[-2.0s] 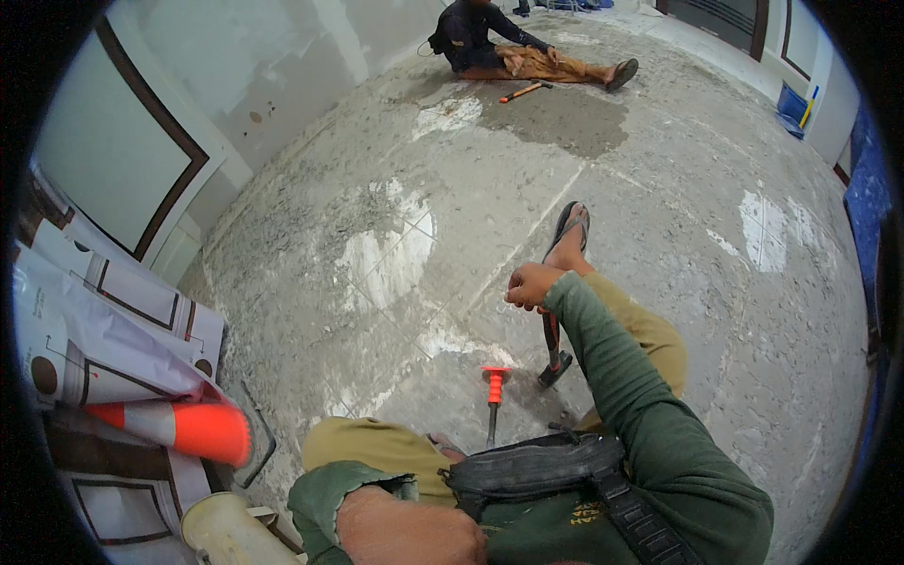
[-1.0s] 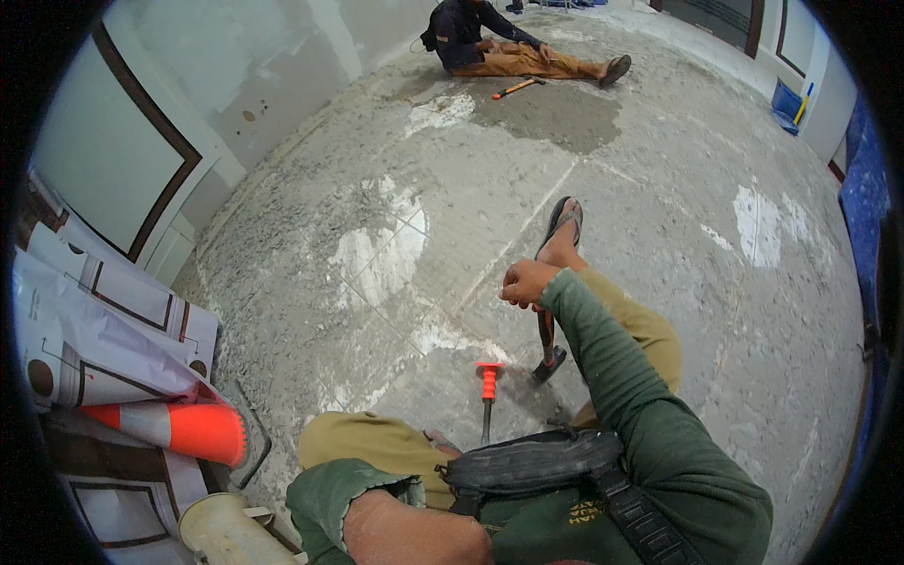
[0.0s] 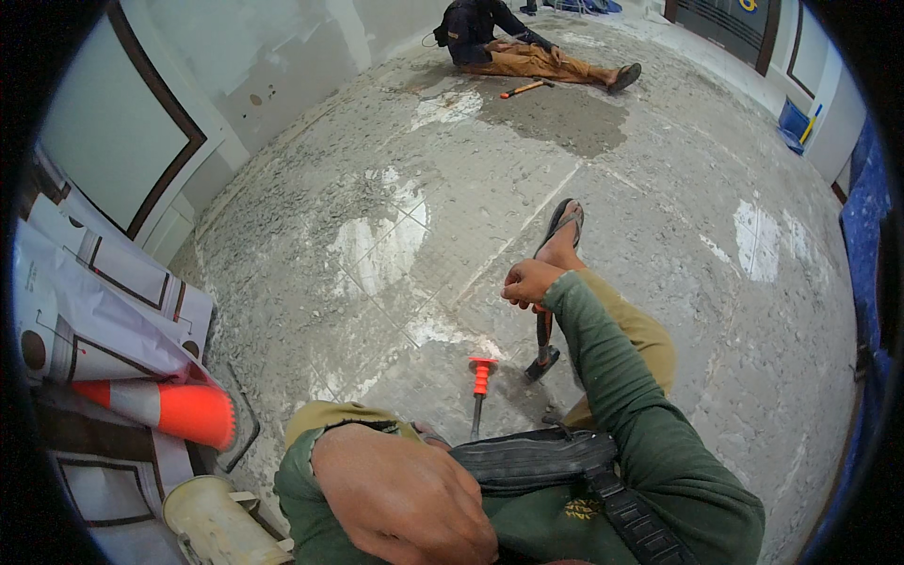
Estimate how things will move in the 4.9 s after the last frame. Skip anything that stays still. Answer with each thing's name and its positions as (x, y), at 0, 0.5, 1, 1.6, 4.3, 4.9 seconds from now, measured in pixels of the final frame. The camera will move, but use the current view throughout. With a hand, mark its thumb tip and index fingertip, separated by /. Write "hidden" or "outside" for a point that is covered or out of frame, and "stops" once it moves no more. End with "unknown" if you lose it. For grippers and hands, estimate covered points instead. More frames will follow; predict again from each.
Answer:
small sledgehammer with gray and orange handle: (542, 326) (548, 326) (542, 328) (545, 330) (572, 364) (567, 369)
left hand: outside outside outside/(450, 561) (448, 548)/(472, 536) (121, 248)/(145, 157) (507, 373)/(481, 373)
right hand: (505, 295)/(515, 299) (513, 296)/(521, 299) (512, 298)/(517, 299) (519, 295)/(521, 293) (578, 350)/(586, 341) (592, 377)/(604, 367)

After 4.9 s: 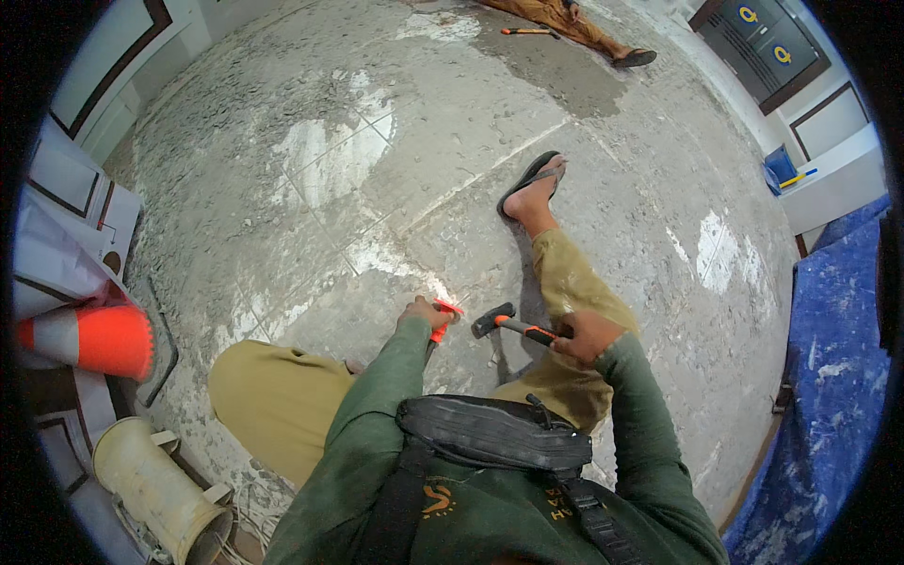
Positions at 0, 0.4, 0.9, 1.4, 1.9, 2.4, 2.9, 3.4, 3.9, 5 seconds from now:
chisel with orange grip and guard: (438, 331) (434, 323) (419, 276) (333, 254) (338, 258) (355, 255) (352, 248) (375, 255) (394, 263) (353, 263)
small sledgehammer with gray and orange handle: (531, 332) (529, 315) (538, 334) (519, 359) (516, 343) (523, 337) (489, 347) (516, 342) (511, 345) (515, 315)
left hand: (452, 318)/(423, 312) (452, 316)/(430, 312) (424, 258)/(419, 254) (329, 227)/(325, 227) (341, 240)/(334, 235) (362, 242)/(359, 238) (363, 228)/(353, 223) (397, 238)/(386, 226) (427, 246)/(405, 227) (361, 242)/(346, 234)
right hand: (557, 347)/(569, 338) (534, 307)/(545, 302) (552, 347)/(563, 339) (522, 360)/(511, 366) (520, 349)/(516, 353) (526, 357)/(524, 355) (501, 374)/(504, 362) (509, 355)/(516, 357) (507, 358)/(513, 361) (507, 323)/(512, 328)

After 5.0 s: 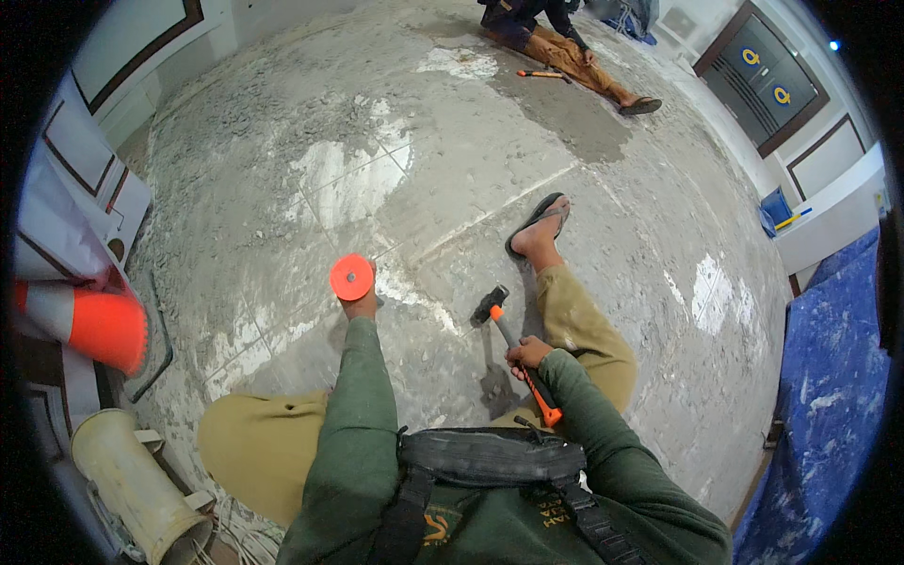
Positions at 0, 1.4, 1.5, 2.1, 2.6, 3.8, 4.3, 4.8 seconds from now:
small sledgehammer with gray and orange handle: (514, 347) (516, 349) (515, 346) (511, 348) (498, 336) (508, 337) stops
left hand: (367, 268)/(353, 258) (351, 259)/(350, 262) (352, 257)/(351, 260) (351, 264)/(347, 257) (368, 267)/(359, 260) (348, 260)/(346, 264) (360, 261)/(357, 258) (378, 261)/(373, 256)
right hand: (506, 355)/(510, 360) (509, 348)/(508, 358) (508, 343)/(504, 352) (506, 361)/(509, 357) (510, 354)/(507, 340) (504, 347)/(514, 353) (513, 352)/(524, 356) (514, 356)/(523, 356)

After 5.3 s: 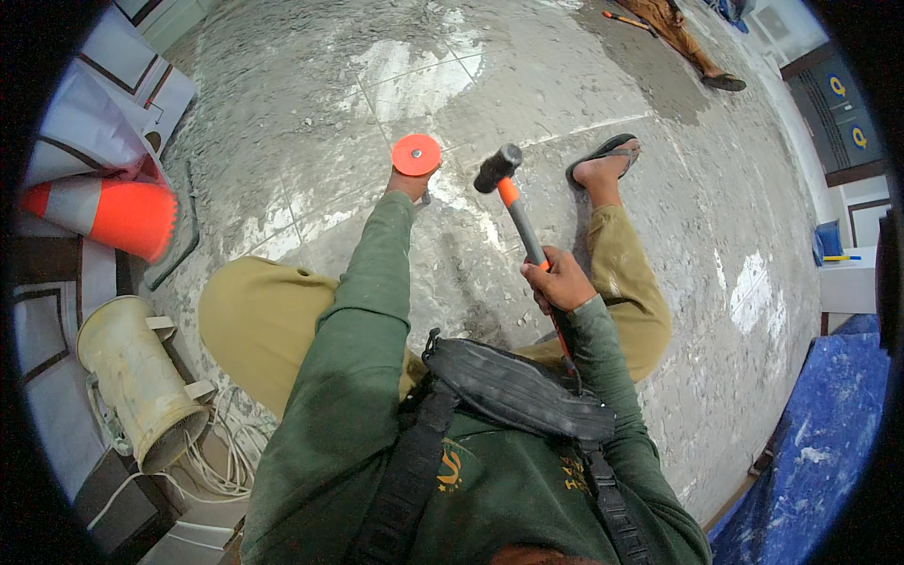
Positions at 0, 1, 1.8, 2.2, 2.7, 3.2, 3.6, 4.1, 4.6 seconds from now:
chisel with orange grip and guard: (418, 168) (417, 171) (416, 180) (413, 182) (420, 180) (426, 184) (412, 184) (402, 179) (416, 176)
small sledgehammer with gray and orange handle: (534, 251) (497, 230) (493, 227) (627, 143) (606, 165) (525, 183) (512, 224) (558, 207) (485, 210)
left hand: (439, 162)/(427, 152) (444, 158)/(443, 144) (434, 176)/(432, 158) (430, 180)/(425, 168) (435, 181)/(429, 167) (440, 187)/(433, 170) (429, 174)/(423, 163) (422, 173)/(411, 161) (436, 170)/(426, 157)
right hand: (525, 270)/(533, 273) (492, 248)/(505, 249) (489, 250)/(501, 252) (579, 163)/(577, 157) (558, 194)/(568, 171) (496, 211)/(509, 207) (510, 255)/(524, 254) (542, 244)/(551, 245) (483, 233)/(495, 232)

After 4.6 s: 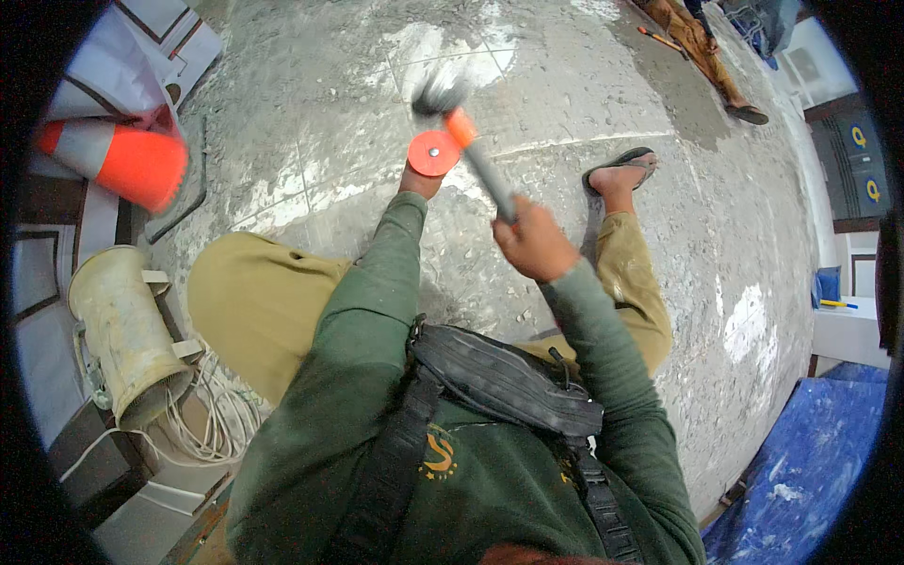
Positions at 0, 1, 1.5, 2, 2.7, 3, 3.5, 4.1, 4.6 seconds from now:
chisel with orange grip and guard: (432, 161) (449, 171) (454, 168) (455, 172) (450, 167) (442, 169) (443, 188) (425, 169) (431, 172)
small sledgehammer with gray and orange handle: (501, 201) (676, 198) (539, 220) (520, 227) (519, 213) (542, 219) (509, 248) (579, 226) (514, 205)
left hand: (453, 158)/(444, 144) (470, 171)/(459, 157) (477, 166)/(472, 149) (480, 169)/(478, 150) (469, 165)/(464, 148) (464, 167)/(457, 154) (468, 170)/(469, 156) (452, 163)/(436, 151) (451, 169)/(443, 153)
right hand: (497, 224)/(508, 224) (600, 208)/(609, 201) (528, 247)/(540, 255) (521, 246)/(531, 246) (512, 237)/(524, 234) (532, 245)/(543, 250) (506, 271)/(516, 271) (556, 248)/(564, 253) (497, 226)/(508, 225)

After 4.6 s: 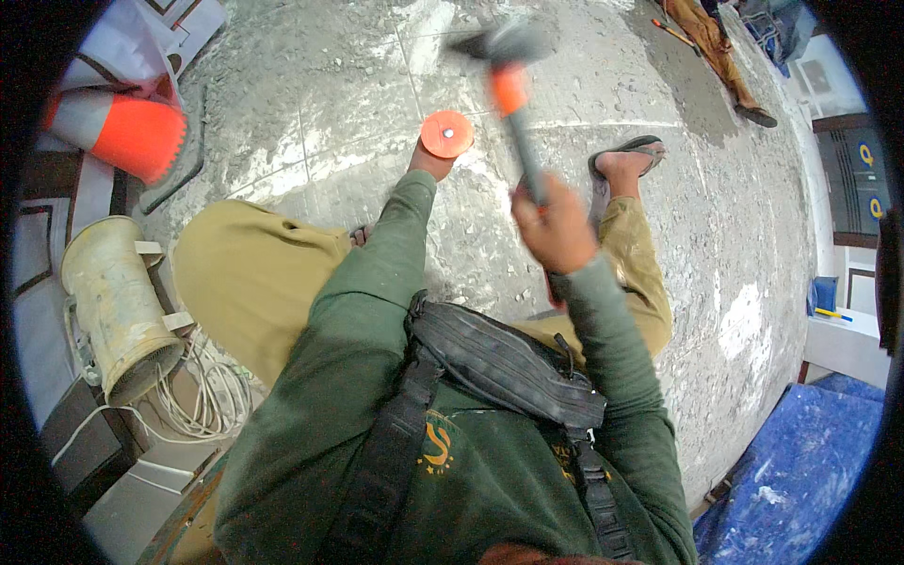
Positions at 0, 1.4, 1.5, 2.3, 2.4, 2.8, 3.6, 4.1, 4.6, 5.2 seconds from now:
chisel with orange grip and guard: (445, 143) (456, 153) (440, 150) (480, 158) (478, 163) (464, 156) (461, 140) (486, 162) (497, 166) (483, 163)
small sledgehammer with gray and orange handle: (533, 177) (553, 220) (552, 211) (568, 211) (540, 226) (630, 207) (622, 235) (750, 246) (563, 245) (733, 247)
left hand: (465, 142)/(459, 125) (487, 148)/(484, 139) (480, 146)/(475, 137) (492, 155)/(492, 144) (501, 155)/(500, 143) (480, 159)/(476, 144) (485, 132)/(472, 121) (501, 170)/(493, 147) (523, 169)/(524, 151) (498, 168)/(494, 153)
right hand: (514, 196)/(525, 197) (548, 245)/(558, 247) (553, 243)/(563, 245) (549, 228)/(563, 225) (539, 245)/(552, 244) (580, 229)/(590, 232) (597, 253)/(601, 262) (715, 238)/(708, 235) (553, 264)/(566, 269) (706, 242)/(699, 236)

